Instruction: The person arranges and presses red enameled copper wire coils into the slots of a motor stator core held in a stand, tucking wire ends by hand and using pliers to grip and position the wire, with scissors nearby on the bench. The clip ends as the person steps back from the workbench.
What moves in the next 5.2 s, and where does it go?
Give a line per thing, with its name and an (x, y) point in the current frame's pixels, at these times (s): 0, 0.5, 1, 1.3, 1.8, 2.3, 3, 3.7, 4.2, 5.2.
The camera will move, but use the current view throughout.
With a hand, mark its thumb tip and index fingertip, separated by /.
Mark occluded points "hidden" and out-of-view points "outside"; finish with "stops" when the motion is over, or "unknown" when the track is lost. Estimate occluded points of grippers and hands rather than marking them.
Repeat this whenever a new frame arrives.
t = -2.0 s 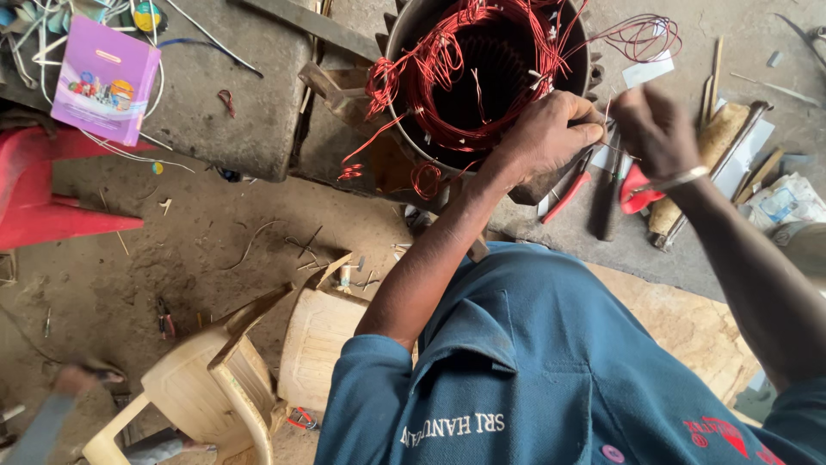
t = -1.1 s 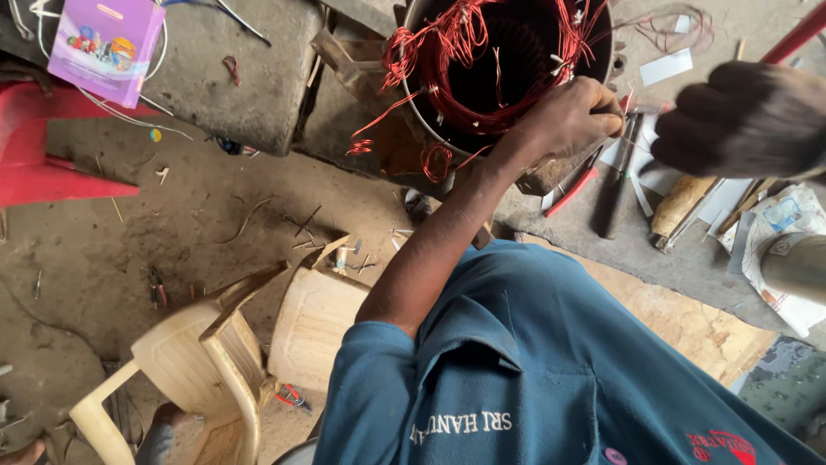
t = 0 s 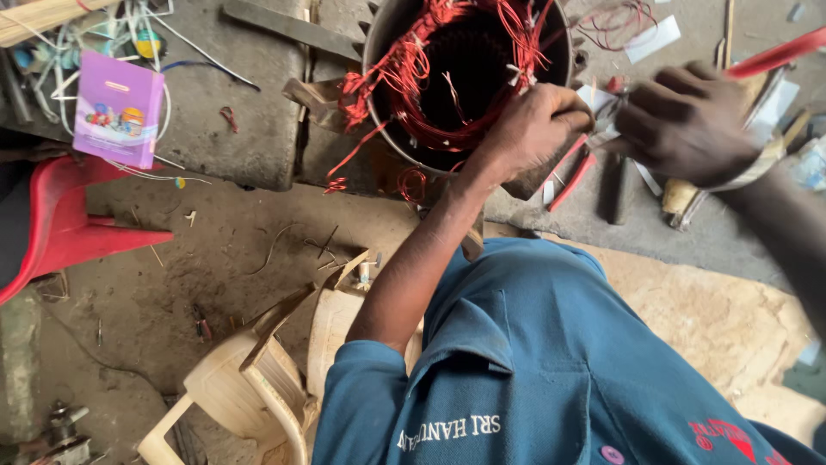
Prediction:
red-handled scissors: (755, 67) (810, 67) (606, 153) (701, 119) (663, 181) (769, 66) (766, 35) (600, 204) (588, 201) (774, 133)
red copper wire ends: (595, 121) (601, 112) (596, 121) (597, 117) (599, 113) (604, 118) (611, 114) (590, 122) (598, 131) (581, 126)
left hand: (587, 116)/(591, 117) (590, 111)/(590, 108) (586, 112)/(586, 123) (591, 120)/(587, 119) (593, 122)/(588, 118) (601, 125)/(597, 121) (610, 120)/(605, 117) (588, 117)/(586, 115) (586, 120)/(575, 117) (575, 120)/(572, 115)
right hand: (606, 149)/(636, 123) (650, 156)/(681, 135) (581, 163)/(586, 144) (610, 135)/(609, 135) (605, 129)/(613, 153) (604, 150)/(645, 124) (629, 134)/(646, 114) (593, 159)/(597, 126) (616, 146)/(616, 126) (651, 191)/(641, 178)

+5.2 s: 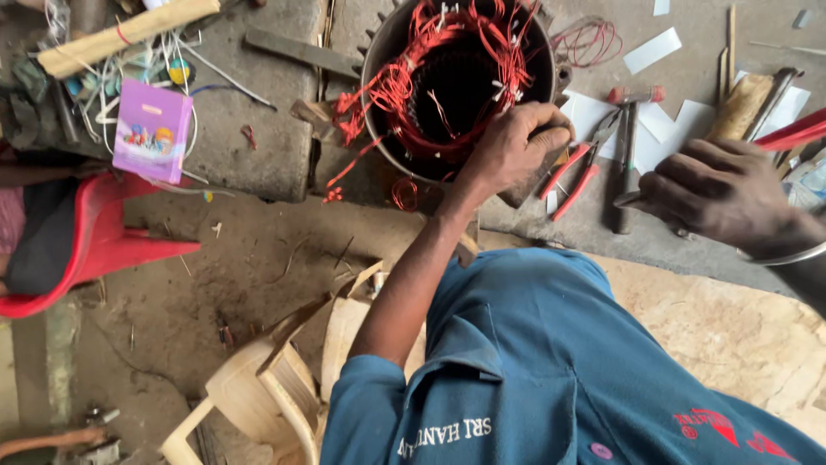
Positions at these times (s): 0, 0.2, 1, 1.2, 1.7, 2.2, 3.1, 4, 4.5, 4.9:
red-handled scissors: (772, 141) (664, 173) (614, 177) (596, 179) (596, 179) (596, 179) (596, 179) hidden hidden hidden
red copper wire ends: (576, 137) (564, 131) (551, 134) (546, 125) (551, 117) (519, 121) (461, 129) (509, 127) (513, 142) (530, 156)
left hand: (569, 131)/(567, 126) (560, 160)/(554, 133) (513, 136)/(529, 116) (516, 136)/(531, 113) (527, 120)/(531, 121) (506, 153)/(509, 129) (465, 144)/(462, 135) (501, 136)/(499, 128) (502, 152)/(505, 146) (509, 168)/(507, 161)
right hand: (649, 200)/(637, 187) (565, 210)/(572, 197) (546, 143)/(551, 134) (568, 153)/(598, 121) (584, 143)/(594, 142) (704, 178)/(730, 158) (463, 134)/(458, 119) (518, 106)/(517, 120) (532, 95)/(530, 114) (573, 135)/(556, 172)

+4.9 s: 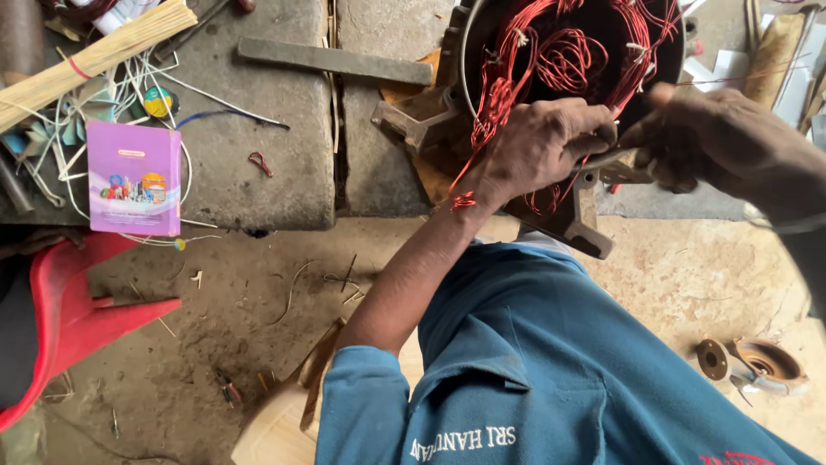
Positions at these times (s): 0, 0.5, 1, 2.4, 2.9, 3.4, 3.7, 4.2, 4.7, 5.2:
red copper wire ends: (622, 127) (628, 122) (632, 128) (624, 125) (607, 128) (612, 125) (619, 122) (619, 122) (611, 139) (623, 139)
left hand: (607, 143)/(606, 135) (607, 138)/(610, 134) (623, 134)/(615, 130) (610, 129)/(606, 130) (604, 141)/(607, 123) (603, 133)/(613, 114) (617, 122)/(607, 122) (613, 131)/(604, 122) (593, 128)/(602, 123) (595, 142)/(601, 131)
right hand: (666, 97)/(643, 139) (655, 121)/(663, 109) (658, 145)/(671, 139) (667, 152)/(689, 163) (627, 161)/(606, 133) (615, 123)/(624, 116) (651, 100)/(642, 92) (676, 188)/(674, 173) (622, 149)/(648, 155) (662, 134)/(655, 150)

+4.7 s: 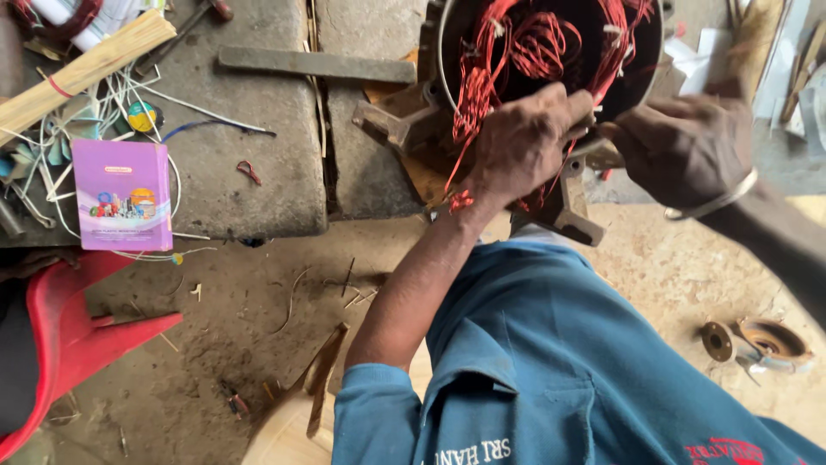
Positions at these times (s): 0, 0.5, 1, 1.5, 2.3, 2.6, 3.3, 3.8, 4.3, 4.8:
red copper wire ends: (596, 125) (608, 124) (608, 123) (597, 113) (631, 78) (619, 119) (605, 157) (595, 157) stops
left hand: (577, 115)/(587, 109) (580, 129)/(586, 117) (594, 123)/(592, 115) (578, 115)/(580, 109) (592, 119)/(598, 111) (599, 108)/(601, 101) (592, 157)/(604, 130) (590, 158)/(594, 145) (594, 128)/(600, 117) (587, 148)/(599, 140)
right hand: (608, 134)/(635, 139) (648, 117)/(642, 134) (629, 131)/(627, 136) (612, 118)/(618, 117) (691, 87)/(689, 64) (632, 142)/(625, 150) (613, 173)/(590, 172) (603, 163)/(600, 163) (599, 169)/(594, 168) (598, 163)/(602, 161)

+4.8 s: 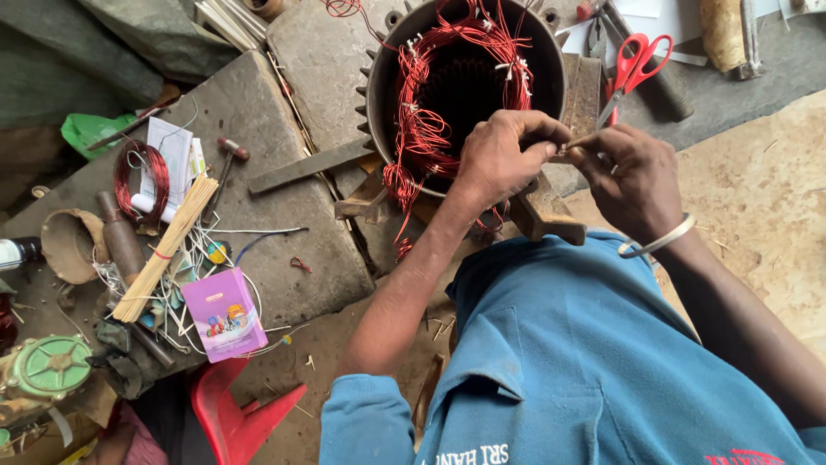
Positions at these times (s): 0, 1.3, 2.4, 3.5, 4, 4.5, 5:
red-handled pliers: (604, 75) (604, 75) (604, 75) (604, 75) (604, 75) (609, 83) (720, 53)
red copper wire ends: (563, 150) (564, 155) (569, 156) (549, 170) (556, 176) stops
left hand: (554, 148)/(564, 135) (555, 153)/(537, 152) (560, 149)/(534, 160) (524, 169)/(543, 140) (533, 176)/(543, 155) (537, 175)/(543, 153) (539, 171)/(541, 153)
right hand: (573, 156)/(579, 150) (578, 156)/(576, 169) (573, 171)/(589, 156) (595, 107)/(630, 89) unknown

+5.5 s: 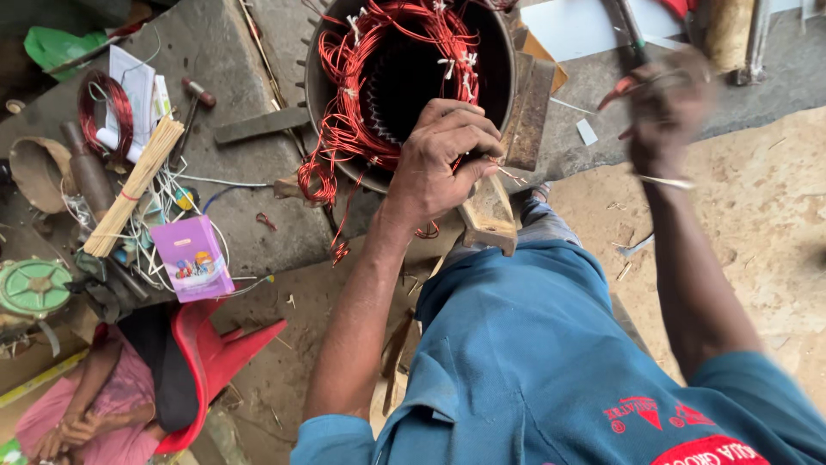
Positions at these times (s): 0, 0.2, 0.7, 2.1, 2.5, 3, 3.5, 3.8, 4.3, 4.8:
red-handled pliers: (652, 81) (656, 100) (635, 83) (605, 196) (653, 232) (597, 211) (621, 215) (597, 217) (603, 214) (580, 241)
red copper wire ends: (510, 174) (511, 174) (510, 165) (535, 150) (539, 155) (537, 150) (542, 155) (544, 155) (543, 157) (535, 155)
left hand: (497, 168)/(497, 149) (498, 166)/(497, 149) (492, 166)/(500, 150) (528, 140)/(518, 133) (531, 141)/(516, 135) (534, 141)/(521, 133) (539, 143)/(524, 137) (537, 144)/(529, 132) (534, 149)/(524, 135) (534, 137)/(518, 137)
right hand: (645, 77)/(648, 62) (634, 91)/(636, 74) (620, 69)/(626, 57) (625, 230)/(633, 218) (656, 269)/(655, 249) (608, 243)/(616, 231) (630, 261)/(650, 230) (599, 246)/(625, 233) (608, 254)/(633, 223) (602, 260)/(585, 266)

